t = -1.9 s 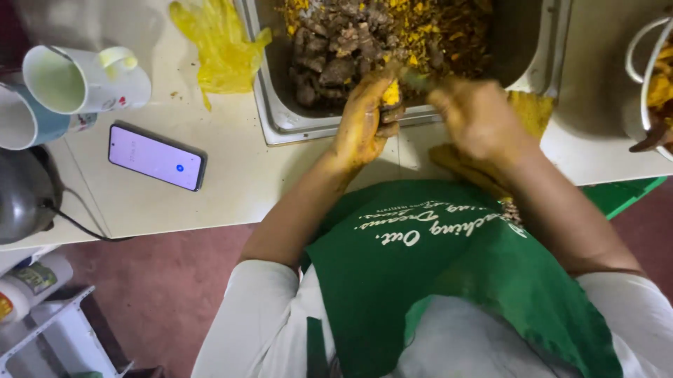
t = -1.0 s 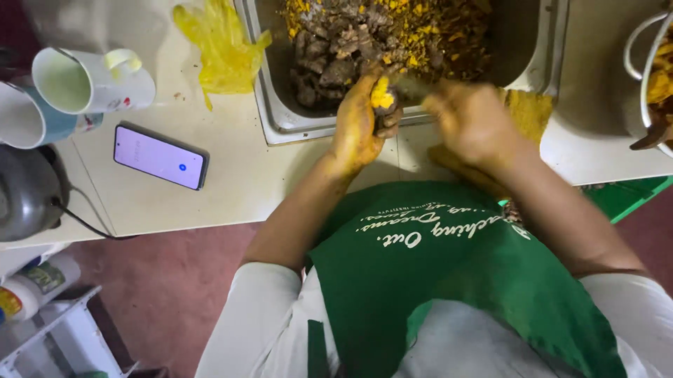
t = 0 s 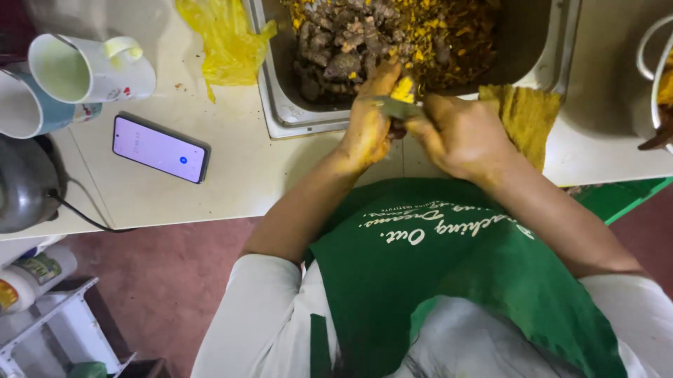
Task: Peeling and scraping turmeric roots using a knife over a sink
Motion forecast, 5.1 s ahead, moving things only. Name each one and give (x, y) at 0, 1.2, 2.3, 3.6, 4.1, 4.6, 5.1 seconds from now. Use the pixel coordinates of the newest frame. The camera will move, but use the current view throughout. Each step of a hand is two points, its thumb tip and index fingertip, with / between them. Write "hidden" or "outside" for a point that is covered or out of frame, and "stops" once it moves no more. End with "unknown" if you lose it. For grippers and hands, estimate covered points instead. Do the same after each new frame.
small kitchen knife: (410, 111) (395, 120) (389, 114) (392, 113) (392, 114) (423, 85) (411, 87)
partly peeled turmeric root: (402, 94) (389, 101) (387, 100) (394, 101) (391, 102) (388, 97) (383, 108)
left hand: (396, 71)/(398, 76) (386, 70)/(391, 61) (382, 77)/(384, 91) (386, 77)/(394, 65) (387, 83)/(384, 91) (378, 73)/(384, 66) (377, 82)/(384, 79)
right hand: (413, 121)/(430, 122) (389, 132)/(421, 121) (395, 121)/(418, 122) (402, 126)/(421, 125) (400, 125)/(422, 122) (430, 94)/(442, 115) (417, 97)/(440, 105)

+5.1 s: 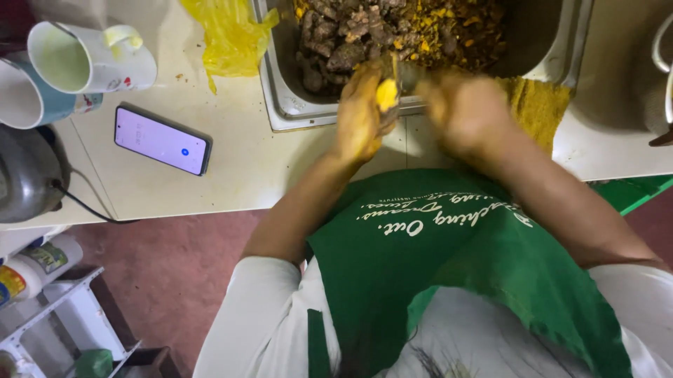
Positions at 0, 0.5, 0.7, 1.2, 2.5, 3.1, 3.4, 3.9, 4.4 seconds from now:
small kitchen knife: (416, 78) (404, 106) (394, 110) (435, 81) (444, 70) (428, 71) (431, 77) (392, 102) (487, 61)
partly peeled turmeric root: (387, 99) (400, 89) (397, 91) (395, 92) (406, 74) (399, 73) (398, 71) (393, 81) (368, 104)
left hand: (382, 72)/(389, 69) (390, 52)/(403, 60) (400, 98)/(396, 57) (388, 56)/(402, 80) (398, 52)/(412, 58) (391, 54)/(404, 53) (389, 59)/(399, 52) (385, 61)/(393, 67) (367, 73)/(374, 81)
right hand: (423, 89)/(446, 97) (413, 116)/(431, 121) (401, 124)/(426, 117) (445, 92)/(451, 99) (436, 82)/(444, 70) (430, 92)/(433, 73) (439, 94)/(443, 85) (402, 116)/(423, 126) (488, 77)/(495, 92)

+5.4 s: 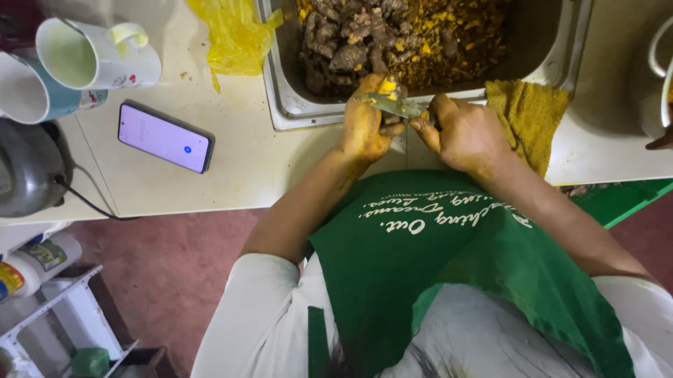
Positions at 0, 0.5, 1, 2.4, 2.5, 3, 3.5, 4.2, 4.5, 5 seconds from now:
small kitchen knife: (411, 109) (422, 122) (407, 123) (499, 74) (477, 78) (416, 114) (478, 75) (515, 40) (440, 98) (411, 113)
partly peeled turmeric root: (389, 92) (377, 105) (399, 104) (387, 119) (396, 108) (410, 103) (400, 91) (411, 120) (403, 88) (407, 97)
left hand: (386, 74)/(388, 89) (378, 84)/(382, 101) (398, 81)/(405, 96) (381, 87)/(384, 93) (392, 84)/(397, 92) (397, 87)/(397, 89) (384, 71)/(402, 79) (401, 89)/(409, 99) (399, 60)/(412, 69) (402, 81)/(409, 99)
right hand: (418, 124)/(442, 119) (438, 130)/(457, 133) (416, 131)/(431, 132) (498, 81)/(510, 108) (489, 93)/(498, 119) (424, 127)/(442, 131) (482, 89)/(485, 119) (514, 50)/(524, 77) (451, 109)/(464, 117) (435, 115)/(446, 109)

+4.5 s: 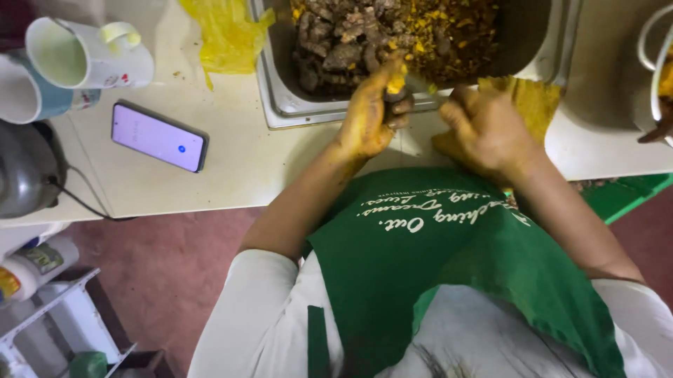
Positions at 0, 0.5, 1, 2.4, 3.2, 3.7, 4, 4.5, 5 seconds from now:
small kitchen knife: (433, 94) (405, 109) (414, 103) (509, 27) (467, 32) (402, 99) (447, 59) (417, 105) (404, 106)
partly peeled turmeric root: (396, 85) (401, 94) (400, 86) (401, 91) (405, 117) (411, 86) (401, 107) (396, 81) (397, 88)
left hand: (391, 57)/(405, 65) (395, 77)/(402, 96) (388, 58)/(402, 77) (389, 55)/(401, 92) (399, 88)/(403, 90) (399, 65)/(407, 61) (391, 79)/(402, 92) (394, 60)/(403, 58) (395, 70)/(403, 87)
right hand: (444, 106)/(458, 114) (429, 111)/(440, 106) (429, 110)/(446, 116) (512, 49)/(519, 82) (472, 55)/(482, 77) (413, 113)/(435, 115) (452, 87)/(458, 96) (429, 118)/(444, 121) (411, 119)/(436, 117)

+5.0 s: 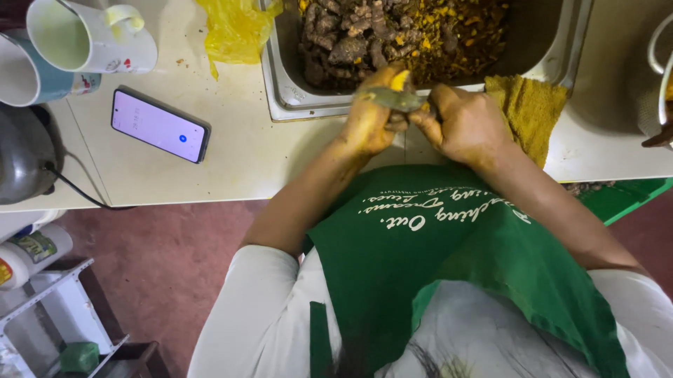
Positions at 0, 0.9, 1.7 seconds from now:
small kitchen knife: (408, 103) (410, 103) (435, 92)
left hand: (399, 66)/(407, 84) (404, 58)/(408, 57) (406, 53)/(409, 70)
right hand: (414, 117)/(439, 115) (415, 117)/(440, 107) (442, 102)/(458, 113)

